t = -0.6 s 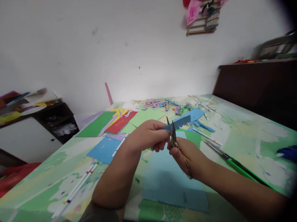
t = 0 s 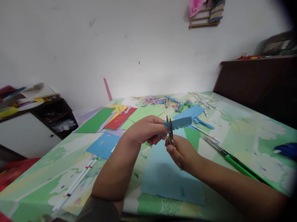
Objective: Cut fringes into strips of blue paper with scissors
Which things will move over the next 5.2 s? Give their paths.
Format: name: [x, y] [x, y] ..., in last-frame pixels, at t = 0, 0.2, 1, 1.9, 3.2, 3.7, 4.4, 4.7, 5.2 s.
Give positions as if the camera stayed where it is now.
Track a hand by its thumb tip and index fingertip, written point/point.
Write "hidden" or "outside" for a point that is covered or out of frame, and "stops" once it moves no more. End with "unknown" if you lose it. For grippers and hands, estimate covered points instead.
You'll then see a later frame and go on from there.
fringed blue paper strip: [177, 124] [174, 121] [174, 122] [173, 121] [173, 120] [173, 120] [175, 117] stops
left hand: [166, 132]/[162, 138] [165, 131]/[163, 137] [167, 131]/[165, 139] [165, 129]/[162, 135] [167, 128]/[164, 135] [168, 129]/[164, 136] [168, 125]/[163, 132] [168, 125]/[165, 133] [168, 125]/[162, 133]
right hand: [167, 146]/[169, 150] [169, 146]/[168, 148] [169, 144]/[173, 150] [167, 143]/[171, 149] [169, 143]/[172, 149] [168, 146]/[173, 149] [171, 144]/[174, 148] stops

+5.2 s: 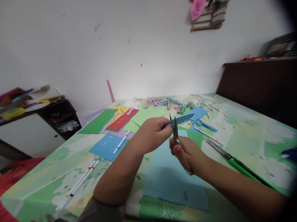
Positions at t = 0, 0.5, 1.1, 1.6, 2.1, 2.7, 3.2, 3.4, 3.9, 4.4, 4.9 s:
fringed blue paper strip: [179, 120] [183, 121] [183, 120] [184, 121] [183, 119] [186, 121] stops
left hand: [171, 127]/[165, 135] [175, 128]/[172, 137] [169, 127]/[166, 136] [170, 129]/[167, 137] [169, 127]/[164, 134] [171, 129]/[169, 137] [171, 128]/[170, 136] [171, 128]/[166, 137] [171, 128]/[169, 137] [171, 128]/[169, 137] [172, 130]/[165, 137]

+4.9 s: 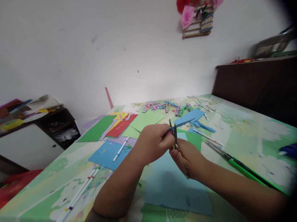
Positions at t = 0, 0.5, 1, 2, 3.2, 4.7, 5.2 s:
fringed blue paper strip: [181, 124] [183, 124] [183, 123] [184, 122] [182, 122] [180, 124] [177, 113]
left hand: [169, 134]/[163, 141] [170, 134]/[167, 143] [169, 132]/[169, 140] [170, 130]/[170, 140] [168, 131]/[166, 140] [168, 134]/[163, 142] [165, 126]/[167, 133]

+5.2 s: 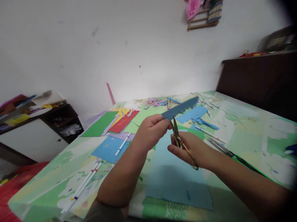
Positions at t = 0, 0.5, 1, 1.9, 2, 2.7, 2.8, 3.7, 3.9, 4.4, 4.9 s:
fringed blue paper strip: [180, 109] [186, 112] [189, 116] [181, 109] [184, 110] [193, 116] [193, 114] [190, 113] [200, 120] stops
gold-handled scissors: [179, 141] [212, 114] [209, 110] [191, 132] [192, 134] [199, 140] [200, 139] [199, 143] stops
left hand: [168, 122]/[169, 130] [179, 126]/[183, 132] [185, 129]/[185, 133] [176, 127]/[178, 131] [176, 128]/[178, 132] [179, 134]/[180, 141] [181, 134]/[180, 141] [179, 133]/[175, 138] [181, 138]/[179, 141] [180, 139]/[179, 145] [180, 141]/[179, 147]
right hand: [166, 149]/[178, 149] [192, 118]/[190, 118] [187, 122]/[192, 122] [181, 144]/[188, 139] [182, 146]/[191, 140] [188, 158]/[205, 150] [188, 157]/[203, 149] [191, 160]/[199, 148] [193, 162]/[205, 150] [192, 164]/[198, 149] [190, 166]/[204, 149]

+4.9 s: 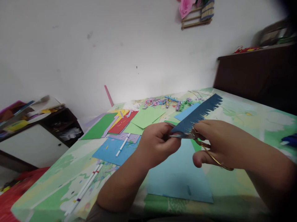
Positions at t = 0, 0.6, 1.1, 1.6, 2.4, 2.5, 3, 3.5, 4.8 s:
fringed blue paper strip: [196, 115] [196, 121] [202, 120] [201, 120] [187, 106] [184, 104] [197, 112] [203, 115] [202, 114]
gold-handled scissors: [198, 140] [198, 139] [202, 142] [201, 141] [196, 131] [196, 131] [198, 136] [203, 138] [204, 140]
left hand: [177, 137]/[176, 143] [181, 138]/[181, 143] [180, 138]/[177, 144] [181, 137]/[183, 143] [180, 130]/[178, 133] [177, 127]/[175, 131] [182, 132]/[179, 142] [188, 136]/[184, 144] [187, 141]/[184, 146]
right hand: [188, 161]/[202, 144] [188, 154]/[203, 142] [193, 161]/[206, 147] [191, 161]/[210, 148] [186, 149]/[205, 139] [187, 149]/[205, 138] [187, 153]/[199, 143] [191, 163]/[212, 145] [189, 158]/[213, 148]

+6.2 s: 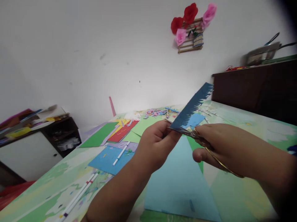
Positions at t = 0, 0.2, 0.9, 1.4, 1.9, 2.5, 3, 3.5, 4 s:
fringed blue paper strip: [191, 107] [193, 107] [194, 109] [191, 107] [188, 106] [187, 107] [187, 107] [175, 119] [181, 120]
gold-handled scissors: [199, 138] [196, 137] [200, 140] [199, 139] [197, 138] [197, 138] [194, 138] [191, 119] [197, 114]
left hand: [181, 129]/[174, 139] [181, 129]/[174, 139] [183, 132]/[177, 141] [184, 131]/[180, 140] [182, 129]/[181, 137] [181, 129]/[181, 135] [181, 129]/[176, 138] [168, 129]/[165, 132] [172, 124]/[172, 125]
right hand: [185, 153]/[205, 150] [183, 152]/[204, 150] [187, 164]/[205, 149] [187, 158]/[204, 149] [186, 157]/[200, 151] [184, 155]/[202, 151] [186, 158]/[194, 148] [189, 115]/[184, 127] [183, 124]/[186, 128]

